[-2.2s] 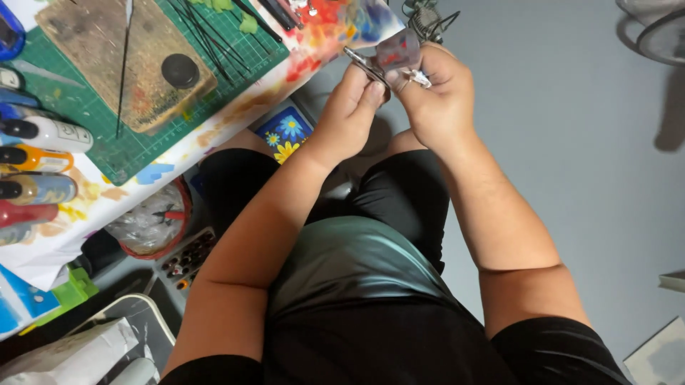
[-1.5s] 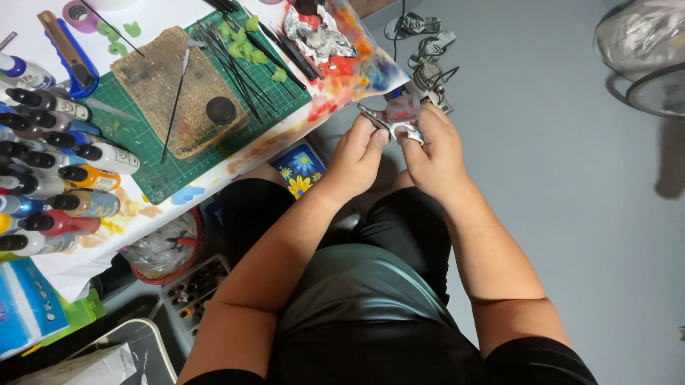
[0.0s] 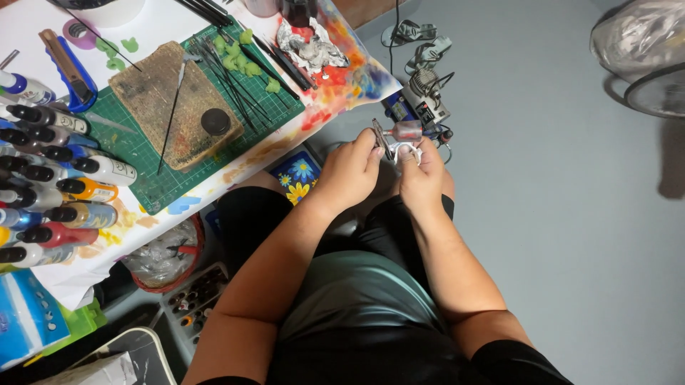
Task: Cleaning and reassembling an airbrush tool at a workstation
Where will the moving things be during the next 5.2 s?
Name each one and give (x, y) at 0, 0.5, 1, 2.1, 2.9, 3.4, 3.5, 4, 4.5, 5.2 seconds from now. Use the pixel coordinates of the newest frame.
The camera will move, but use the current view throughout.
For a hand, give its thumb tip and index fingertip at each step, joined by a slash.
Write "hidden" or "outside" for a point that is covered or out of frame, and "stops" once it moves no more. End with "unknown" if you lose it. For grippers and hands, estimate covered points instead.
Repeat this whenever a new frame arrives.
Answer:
silver airbrush with clear paint cup: (382, 139) (384, 142) (363, 142) (363, 168) (358, 164) (355, 162) stops
crumpled white tissue: (409, 153) (411, 155) (429, 164) (417, 164) (406, 163) (395, 164) stops
dark air hose: (338, 144) (338, 144) hidden (356, 131) (355, 126) (351, 127) (353, 125) (352, 127) stops
left hand: (380, 150)/(375, 151) (382, 155)/(374, 155) (363, 148)/(370, 154) (370, 170)/(370, 174) (368, 166)/(369, 164) (364, 165)/(366, 166) (362, 163)/(365, 166) stops
right hand: (399, 141)/(398, 144) (396, 143)/(397, 142) (432, 148)/(425, 153) (414, 156)/(408, 156) (402, 152)/(398, 152) (392, 154)/(388, 153) stops

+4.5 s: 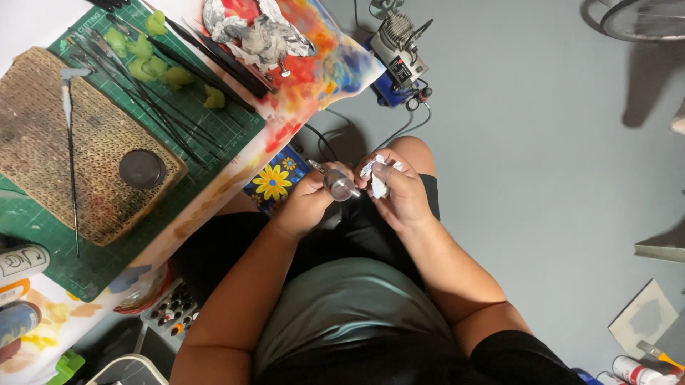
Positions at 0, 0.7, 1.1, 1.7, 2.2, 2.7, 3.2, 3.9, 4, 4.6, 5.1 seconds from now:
silver airbrush with clear paint cup: (337, 183) (335, 175) (331, 163) (303, 195) (268, 207) (327, 163) (355, 144) (354, 131) (355, 134) stops
crumpled white tissue: (378, 176) (379, 176) (400, 172) (372, 157) (182, 85) (166, 94) stops
dark air hose: (324, 142) (327, 141) (365, 134) (335, 167) (319, 196) (356, 205) (371, 219) (375, 200) (373, 199) (381, 204) (380, 205)
left hand: (349, 182)/(351, 185) (343, 178)/(354, 181) (336, 174)/(351, 169) (308, 204)/(322, 193) (279, 217)/(290, 209) (344, 167)/(351, 169) (370, 144)/(374, 153) (376, 131)/(378, 121) (379, 131)/(381, 123) (367, 131)/(377, 127) (373, 134)/(385, 136)
right hand: (374, 165)/(368, 166) (376, 165)/(371, 164) (401, 161)/(392, 158) (373, 153)/(374, 145) (192, 75)/(181, 47) (347, 179)/(328, 179) (372, 162)/(362, 177) (377, 155)/(371, 171) (378, 151)/(369, 167) (371, 156)/(368, 161) (376, 157)/(373, 164)

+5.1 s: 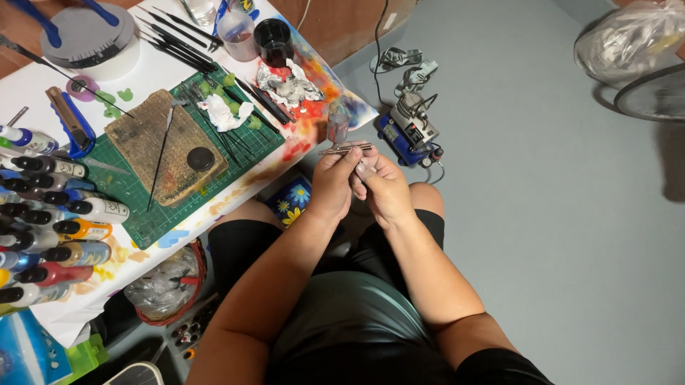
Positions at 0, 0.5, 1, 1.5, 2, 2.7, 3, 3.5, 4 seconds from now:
silver airbrush with clear paint cup: (346, 148) (346, 148) (339, 151) (332, 158) (330, 159) (339, 159) (335, 166) (340, 169) (358, 162)
dark air hose: (364, 203) (365, 205) (365, 206) (353, 213) (360, 213) (360, 220) (359, 222) (359, 220) (363, 218)
left hand: (357, 144)/(369, 150) (358, 145)/(367, 153) (349, 150)/(362, 154) (343, 155)/(355, 162) (339, 157)/(349, 159) (349, 157)/(360, 158) (347, 165)/(357, 169) (348, 163)/(356, 175) (365, 159)/(369, 172)
right hand: (362, 165)/(359, 170) (361, 166)/(360, 173) (356, 168)/(353, 174) (349, 176)/(347, 179) (354, 176)/(354, 178) (355, 182)/(350, 187) (350, 184)/(350, 189) (355, 184)/(357, 186) (364, 180)/(366, 187)

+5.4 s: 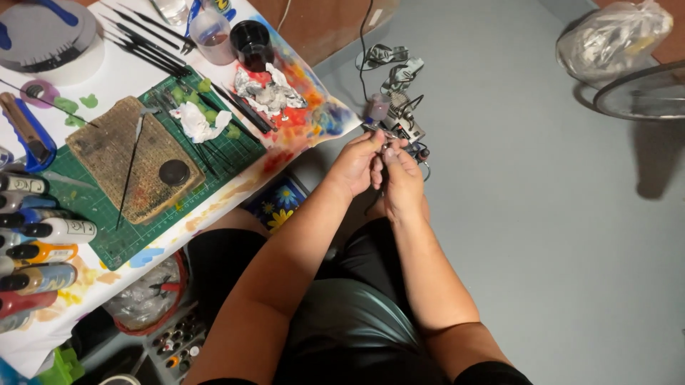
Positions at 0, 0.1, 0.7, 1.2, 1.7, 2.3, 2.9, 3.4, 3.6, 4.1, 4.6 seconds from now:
silver airbrush with clear paint cup: (380, 130) (384, 131) (316, 61) (291, 59) (287, 63) (288, 71) (285, 72) stops
dark air hose: (379, 197) (377, 196) (351, 158) (328, 161) stops
left hand: (385, 124)/(392, 136) (386, 127)/(392, 142) (317, 57)/(339, 70) (293, 53)/(315, 66) (294, 55)/(312, 66) (287, 64)/(312, 75) (287, 63)/(310, 74) (287, 67)/(312, 79) stops
right hand: (384, 149)/(382, 157) (387, 149)/(385, 157) (342, 90)/(343, 100) (305, 81)/(305, 91) (297, 86)/(295, 95) (309, 92)/(307, 103) (305, 91)/(303, 102) (303, 96)/(305, 104) stops

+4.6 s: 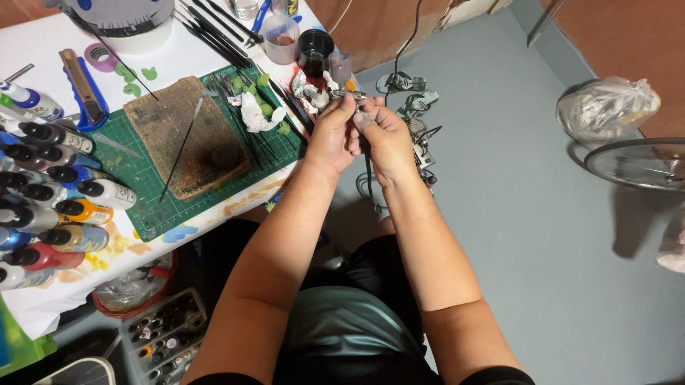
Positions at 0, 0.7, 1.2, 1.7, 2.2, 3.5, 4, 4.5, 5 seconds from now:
dark air hose: (368, 176) (369, 182) (366, 176) (363, 178) (365, 179) (368, 184) (369, 192) (366, 188) (351, 191)
left hand: (351, 85)/(366, 100) (341, 85)/(362, 101) (340, 87)/(360, 100) (342, 87)/(356, 98) (342, 87)/(355, 100) (337, 88)/(350, 99) (339, 88)/(354, 96) (338, 90)/(350, 99) (342, 93)/(351, 99)
right hand: (354, 115)/(355, 121) (351, 116)/(348, 123) (349, 116)/(347, 122) (347, 113)/(346, 121) (349, 111)/(348, 122) (356, 113)/(355, 130) (356, 118)/(355, 114) (359, 126)/(360, 125) (360, 102)/(362, 102)

